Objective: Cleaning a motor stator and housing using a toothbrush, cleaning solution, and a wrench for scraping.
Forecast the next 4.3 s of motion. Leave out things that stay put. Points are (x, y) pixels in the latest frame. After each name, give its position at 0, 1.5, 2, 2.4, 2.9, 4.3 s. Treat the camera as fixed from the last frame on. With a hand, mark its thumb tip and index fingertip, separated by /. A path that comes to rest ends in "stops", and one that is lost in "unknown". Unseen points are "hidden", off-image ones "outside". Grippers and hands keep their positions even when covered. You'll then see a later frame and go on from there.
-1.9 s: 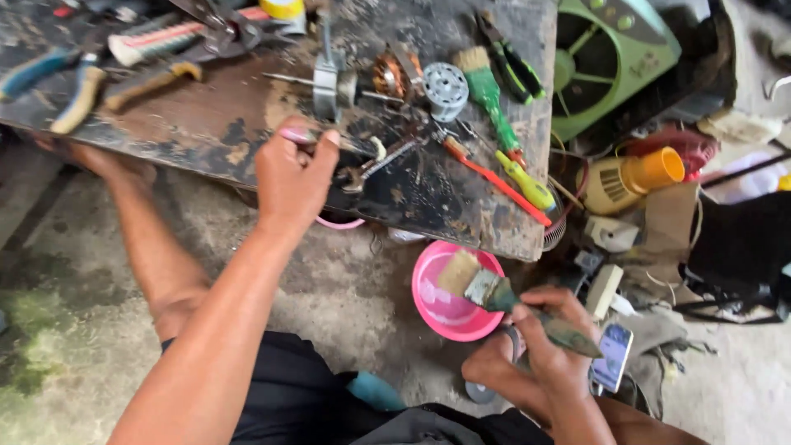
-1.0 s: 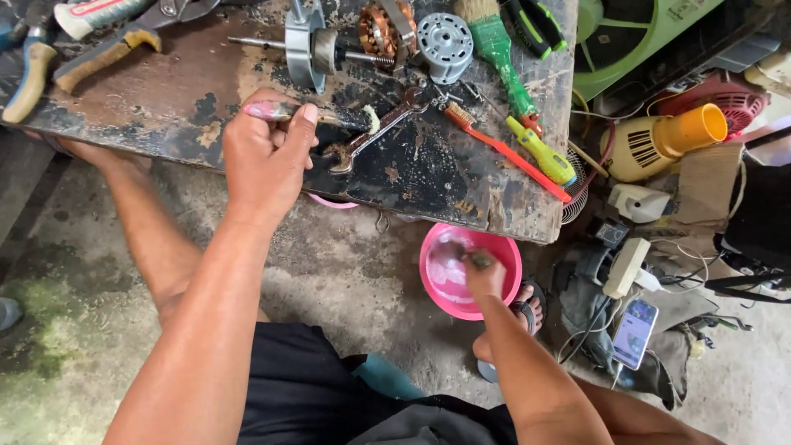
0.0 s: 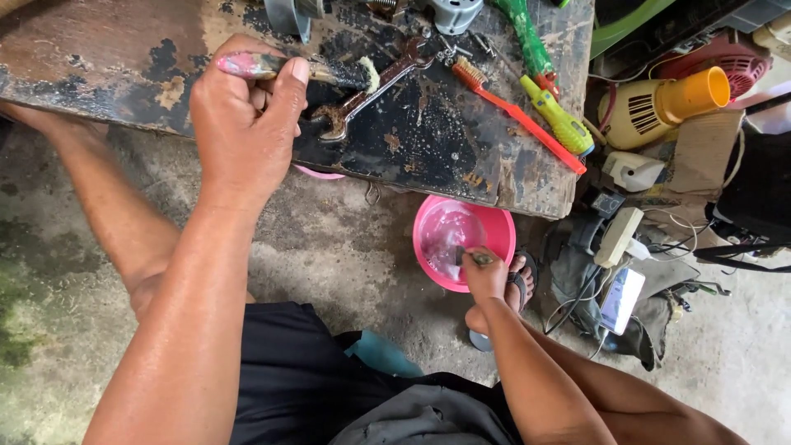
wide paintbrush with dark green handle: (472, 257) (478, 259) (502, 251) (494, 222) (488, 256) (493, 229)
right hand: (468, 255)/(465, 252) (478, 259)/(471, 262) (497, 245)/(502, 249) (484, 216)/(485, 218) (468, 253)/(478, 260) (496, 234)/(504, 239)

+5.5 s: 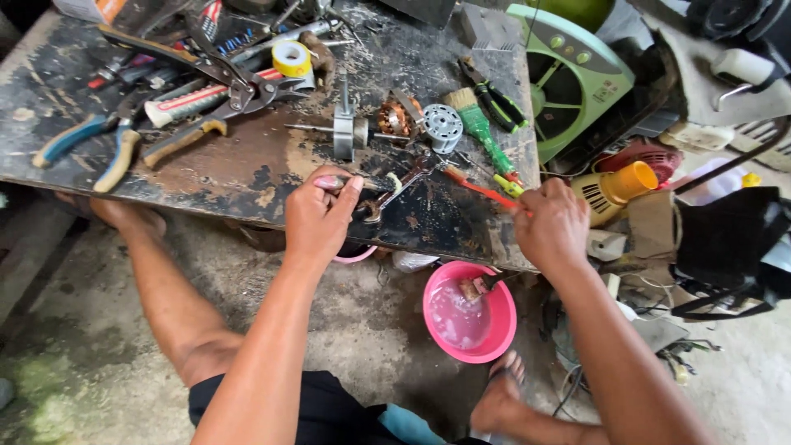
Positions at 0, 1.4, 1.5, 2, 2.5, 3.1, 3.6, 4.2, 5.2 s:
small paintbrush with pink-tipped handle: (356, 183) (367, 181) (370, 183) (391, 179) (390, 171) (396, 165) stops
orange toothbrush: (487, 192) (522, 311) (517, 265) (447, 189) (457, 191) (456, 187) (441, 206) (458, 187) (464, 181)
left hand: (354, 186)/(352, 184) (370, 180)/(369, 182) (372, 181)/(369, 190) (392, 172)/(379, 190) (397, 174)/(378, 183) (404, 165)/(388, 176) (407, 163)/(389, 174) (406, 166)/(389, 173) (402, 167)/(395, 184)
right hand: (518, 214)/(521, 212) (527, 329)/(518, 319) (535, 294)/(524, 268) (461, 221)/(447, 207) (466, 220)/(454, 202) (467, 221)/(451, 194) (458, 250)/(440, 221) (468, 227)/(453, 205) (477, 220)/(462, 200)

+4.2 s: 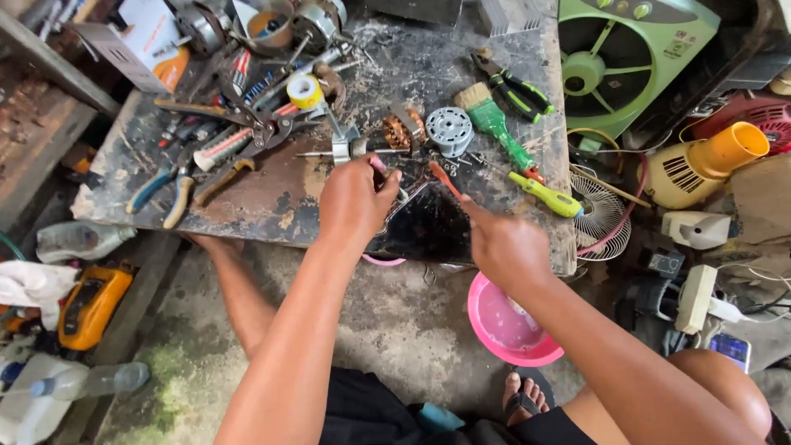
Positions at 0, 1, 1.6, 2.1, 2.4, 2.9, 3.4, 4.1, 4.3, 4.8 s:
small paintbrush with pink-tipped handle: (388, 178) (386, 184) (381, 192) (385, 186) (385, 188) (383, 172) (380, 164) (383, 175) stops
orange toothbrush: (456, 193) (457, 194) (468, 180) (453, 190) (445, 198) (453, 182) (448, 196) (453, 191) (437, 206) (455, 193)
right hand: (478, 232)/(463, 209) (484, 224)/(467, 204) (505, 211)/(482, 181) (489, 218)/(465, 190) (481, 226)/(460, 205) (481, 214)/(467, 191) (475, 229)/(460, 210) (480, 227)/(463, 202) (469, 235)/(448, 210) (478, 217)/(459, 201)

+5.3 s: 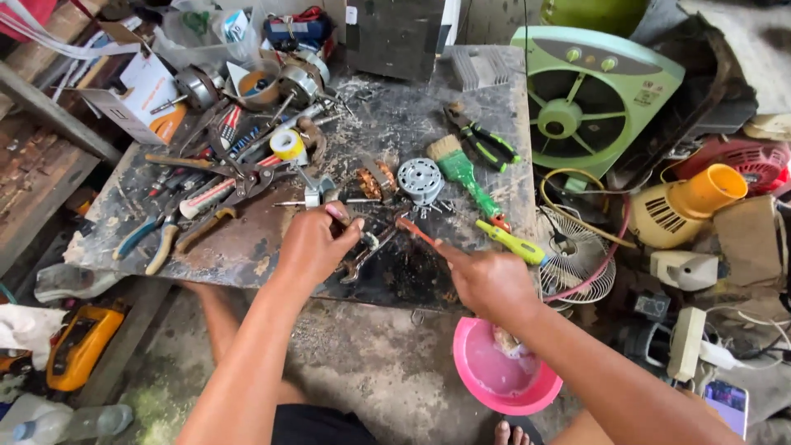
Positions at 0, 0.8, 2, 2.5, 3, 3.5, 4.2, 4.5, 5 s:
small paintbrush with pink-tipped handle: (350, 225) (334, 235) (341, 227) (316, 224) (274, 246) (286, 251) stops
orange toothbrush: (430, 242) (423, 246) (398, 270) (375, 275) (381, 282) (381, 278) (428, 243) (434, 240) (412, 270)
left hand: (356, 233)/(342, 242) (342, 234)/(329, 251) (348, 222)/(342, 242) (321, 220)/(314, 236) (274, 243)/(278, 250) (284, 250)/(299, 273) (355, 288)/(338, 278) (342, 281)/(335, 268) (355, 283)/(344, 272)
right hand: (457, 268)/(438, 248) (447, 276)/(429, 254) (423, 293)/(405, 277) (406, 308)/(383, 290) (409, 307)/(385, 285) (412, 305)/(387, 287) (452, 273)/(441, 256) (459, 270)/(446, 251) (440, 294)/(421, 268)

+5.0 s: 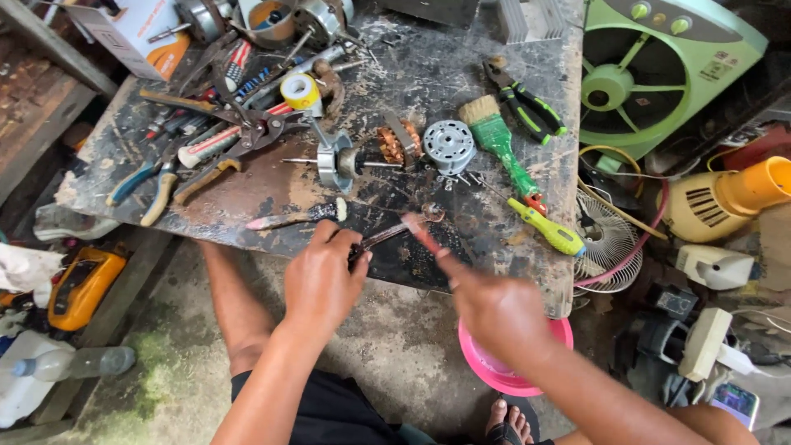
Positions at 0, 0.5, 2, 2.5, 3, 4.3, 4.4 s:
orange toothbrush: (434, 247) (451, 224) (437, 248) (378, 266) (465, 246) (398, 272) (419, 263)
steel open-ended wrench: (393, 232) (393, 230) (393, 237) (394, 235) (401, 234) (394, 249) (381, 249)
left hand: (369, 254)/(357, 240) (360, 262)/(358, 243) (364, 260)/(355, 240) (357, 259)/(351, 213) (392, 252)/(375, 229) (350, 241)/(346, 248) (351, 243)/(347, 249)
right hand: (463, 277)/(444, 245) (473, 261)/(465, 236) (461, 290)/(445, 261) (409, 315)/(390, 276) (487, 292)/(474, 258) (432, 323)/(413, 283) (445, 310)/(427, 266)

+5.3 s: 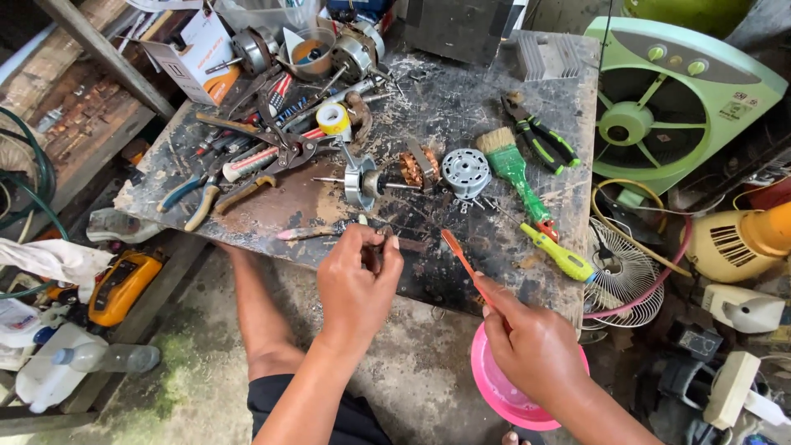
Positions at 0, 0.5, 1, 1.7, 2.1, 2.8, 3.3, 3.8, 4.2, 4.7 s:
orange toothbrush: (468, 268) (470, 275) (470, 271) (475, 276) (471, 272) (465, 268) (479, 265) (476, 253) (479, 252) (499, 249)
steel open-ended wrench: (378, 246) (386, 241) (383, 242) (317, 360) hidden hidden hidden hidden hidden hidden
round perforated silver motor housing: (465, 172) (465, 172) (465, 172) (465, 172) (465, 172) (465, 172) (465, 172) (465, 172) (475, 170) (458, 203)
left hand: (390, 241)/(382, 249) (393, 238)/(389, 242) (395, 232)/(387, 239) (284, 369)/(276, 376) (361, 283)/(363, 292) (374, 310)/(374, 300) (395, 308)/(404, 295) (471, 192)/(473, 156) (476, 192)/(483, 136) (476, 228)/(455, 141)
right hand: (496, 313)/(480, 279) (494, 314)/(477, 282) (492, 307)/(477, 278) (500, 312)/(484, 280) (492, 307)/(481, 274) (489, 304)/(477, 272) (503, 296)/(489, 268) (498, 288)/(489, 274) (503, 283)/(489, 268) (519, 278)/(503, 263)

